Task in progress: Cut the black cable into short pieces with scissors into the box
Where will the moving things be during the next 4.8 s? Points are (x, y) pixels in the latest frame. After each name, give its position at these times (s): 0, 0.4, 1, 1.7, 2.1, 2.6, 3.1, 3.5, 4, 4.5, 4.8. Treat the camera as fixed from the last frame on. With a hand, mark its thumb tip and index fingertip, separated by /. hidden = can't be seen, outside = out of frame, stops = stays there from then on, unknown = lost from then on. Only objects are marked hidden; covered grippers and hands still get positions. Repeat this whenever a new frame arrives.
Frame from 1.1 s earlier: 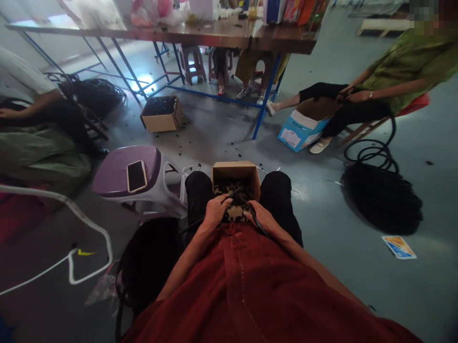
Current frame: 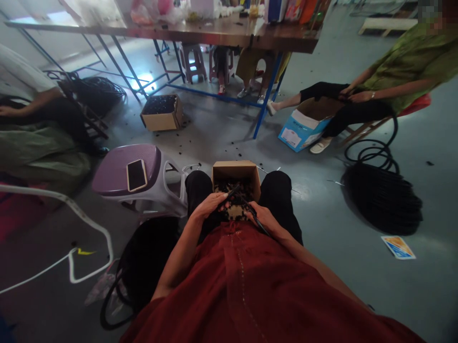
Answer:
black-handled scissors: (249, 209) (249, 209) (249, 209) (248, 208) (248, 208) (253, 197) (251, 181) (254, 179) (250, 208) stops
left hand: (228, 195)/(232, 201) (231, 199)/(230, 196) (229, 196)/(229, 197) (232, 198)/(231, 204) (232, 198)/(231, 203) (228, 192)/(227, 193) (236, 202)/(238, 203) (231, 202)/(232, 195) (227, 196)/(230, 193) (228, 198)/(231, 195) (230, 198)/(233, 201)
right hand: (247, 214)/(246, 209) (247, 214)/(246, 211) (248, 213)/(246, 211) (246, 213)/(245, 208) (247, 213)/(246, 211) (247, 205)/(248, 202) (241, 190)/(243, 183) (243, 187)/(246, 181) (248, 214)/(247, 206) (246, 215)/(246, 208) (248, 215)/(246, 210)

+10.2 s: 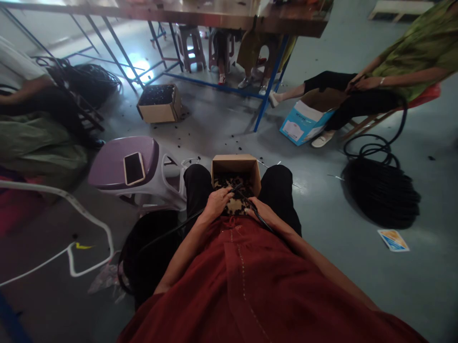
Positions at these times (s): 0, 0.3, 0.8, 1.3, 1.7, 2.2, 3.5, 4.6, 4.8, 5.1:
black-handled scissors: (248, 203) (249, 203) (248, 203) (249, 202) (250, 202) (250, 201) (249, 203) (253, 181) (248, 179) (247, 179)
left hand: (233, 194)/(235, 191) (233, 194)/(235, 190) (231, 194)/(235, 201) (233, 192)/(236, 197) (231, 192)/(234, 193) (232, 192)/(235, 191) (232, 193)/(232, 203) (237, 194)/(240, 200) (236, 194)/(240, 202) (235, 192)/(238, 203)
right hand: (247, 211)/(246, 203) (248, 210)/(246, 204) (248, 210)/(245, 205) (248, 210)/(246, 202) (248, 210)/(247, 203) (247, 211)/(245, 200) (248, 210)/(247, 205) (245, 194)/(247, 186) (241, 194)/(243, 185) (240, 193)/(242, 184)

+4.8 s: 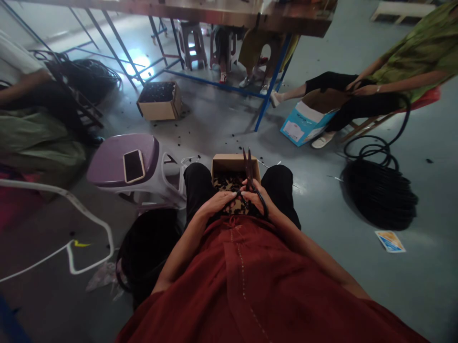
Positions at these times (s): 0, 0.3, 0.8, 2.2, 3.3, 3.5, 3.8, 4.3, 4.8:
black-handled scissors: (250, 178) (248, 178) (262, 170) (251, 201) stops
long black cable: (238, 192) (237, 193) (241, 188) (232, 187) (233, 188) (233, 187) (232, 186) (230, 190) (229, 191)
left hand: (237, 194)/(240, 201) (236, 192)/(239, 203) (237, 198)/(240, 196) (230, 192)/(233, 195) (232, 190)/(234, 195) (232, 190)/(234, 193) stops
right hand: (242, 193)/(244, 184) (241, 193)/(243, 184) (251, 181)/(254, 171) (248, 209)/(247, 202) stops

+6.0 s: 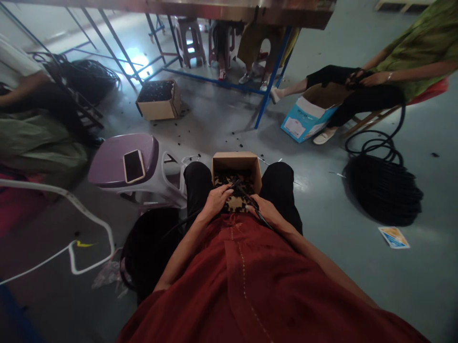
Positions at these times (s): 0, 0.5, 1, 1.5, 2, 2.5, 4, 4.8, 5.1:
black-handled scissors: (249, 199) (249, 199) (250, 200) (250, 200) (252, 200) (252, 190) (265, 166) (262, 170) (260, 192)
long black cable: (232, 187) (228, 190) (228, 189) (229, 189) (229, 189) (231, 188) (239, 189) (242, 185) (233, 182)
left hand: (231, 190)/(235, 189) (232, 192)/(231, 188) (232, 191)/(230, 189) (233, 189)/(232, 188) (234, 189)/(233, 188) (231, 184)/(235, 190) (229, 202)/(233, 201) (239, 189)/(241, 197) (231, 186)/(235, 188)
right hand: (248, 208)/(248, 202) (247, 208)/(248, 203) (248, 208)/(249, 203) (249, 207)/(249, 203) (250, 207)/(249, 203) (250, 200)/(250, 196) (253, 176)/(257, 168) (252, 180)/(254, 173) (254, 198)/(255, 192)

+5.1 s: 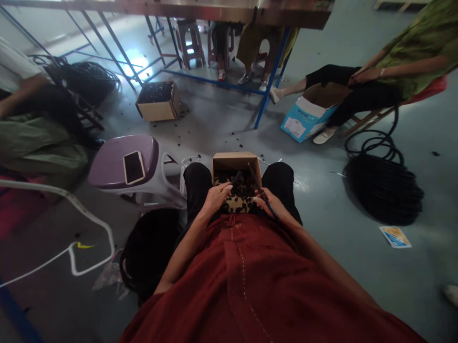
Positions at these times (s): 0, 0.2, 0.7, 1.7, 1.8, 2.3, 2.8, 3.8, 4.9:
black-handled scissors: (260, 192) (257, 202) (254, 201) (252, 202) stops
left hand: (231, 186)/(235, 189) (232, 188)/(235, 185) (233, 191)/(235, 187) (236, 188)/(235, 197) (236, 188)/(236, 198) (237, 191)/(239, 197) (236, 192)/(239, 189) (234, 191)/(237, 197) (235, 190)/(238, 190)
right hand: (255, 199)/(256, 193) (253, 209)/(254, 200) (251, 208)/(251, 200) (251, 210)/(249, 203) stops

